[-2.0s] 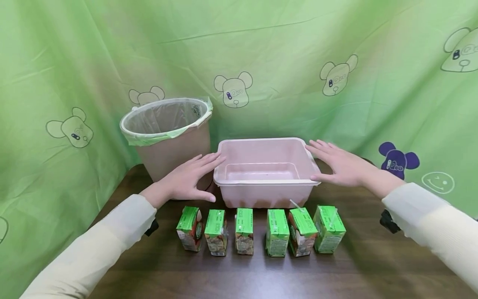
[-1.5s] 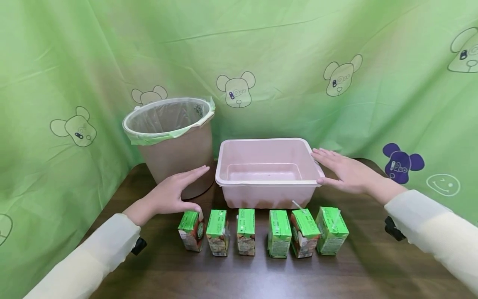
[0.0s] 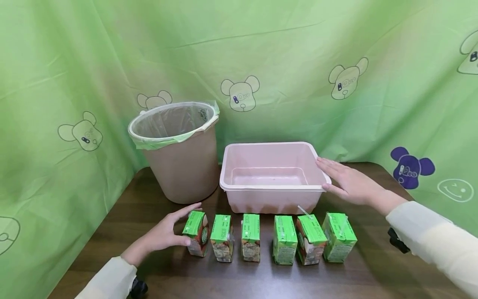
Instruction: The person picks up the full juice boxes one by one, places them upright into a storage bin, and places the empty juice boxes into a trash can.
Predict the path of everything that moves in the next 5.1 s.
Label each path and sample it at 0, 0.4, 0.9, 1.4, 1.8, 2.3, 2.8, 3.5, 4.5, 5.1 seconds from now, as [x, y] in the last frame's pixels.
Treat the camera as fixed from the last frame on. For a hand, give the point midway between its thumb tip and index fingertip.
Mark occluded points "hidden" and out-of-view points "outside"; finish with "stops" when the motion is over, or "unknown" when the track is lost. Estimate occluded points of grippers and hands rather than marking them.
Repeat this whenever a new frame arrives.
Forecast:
juice box with green top: [196, 233] [196, 233] [196, 233] [196, 234] [197, 235] [197, 235] [193, 227] [193, 210] [232, 172] [258, 156]
left hand: [209, 220] [212, 222] [211, 223] [211, 225] [212, 231] [213, 231] [209, 222] [211, 204] [250, 162] [276, 146]

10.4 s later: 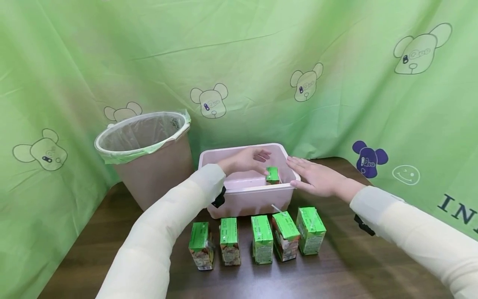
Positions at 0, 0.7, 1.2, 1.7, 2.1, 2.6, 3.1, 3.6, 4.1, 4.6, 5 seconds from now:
left hand: [282, 162] [263, 161] [244, 167] [227, 185] [216, 204] [213, 224] [214, 234] [216, 237] [217, 236] [215, 234] [212, 229]

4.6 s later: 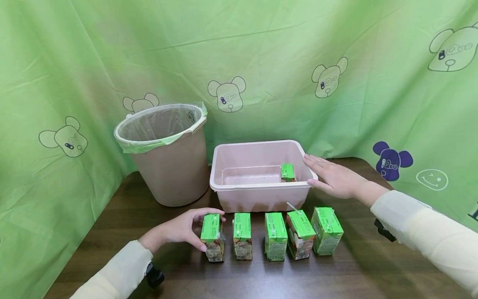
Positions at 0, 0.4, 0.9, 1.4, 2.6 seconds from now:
juice box with green top: [213, 238] [211, 233] [209, 221] [212, 200] [248, 151]
left hand: [229, 230] [226, 224] [225, 212] [227, 191] [262, 140]

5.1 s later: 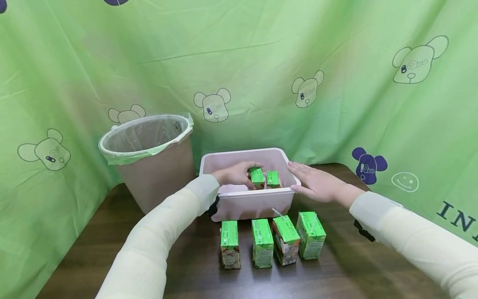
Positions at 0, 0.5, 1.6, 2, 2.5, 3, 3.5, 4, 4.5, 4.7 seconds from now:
left hand: [272, 177] [271, 178] [272, 179] [273, 177] [268, 171] [262, 169] [254, 169] [244, 174] [238, 185] [238, 194]

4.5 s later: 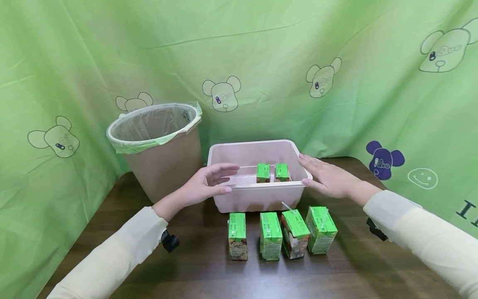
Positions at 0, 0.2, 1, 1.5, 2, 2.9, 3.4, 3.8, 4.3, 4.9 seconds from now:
juice box with green top: [238, 236] [238, 236] [238, 236] [238, 236] [237, 236] [237, 234] [236, 221] [234, 207] [233, 175] [234, 147]
left hand: [248, 179] [247, 188] [253, 222] [254, 228] [256, 231] [255, 228] [252, 217] [250, 201] [247, 167] [249, 137]

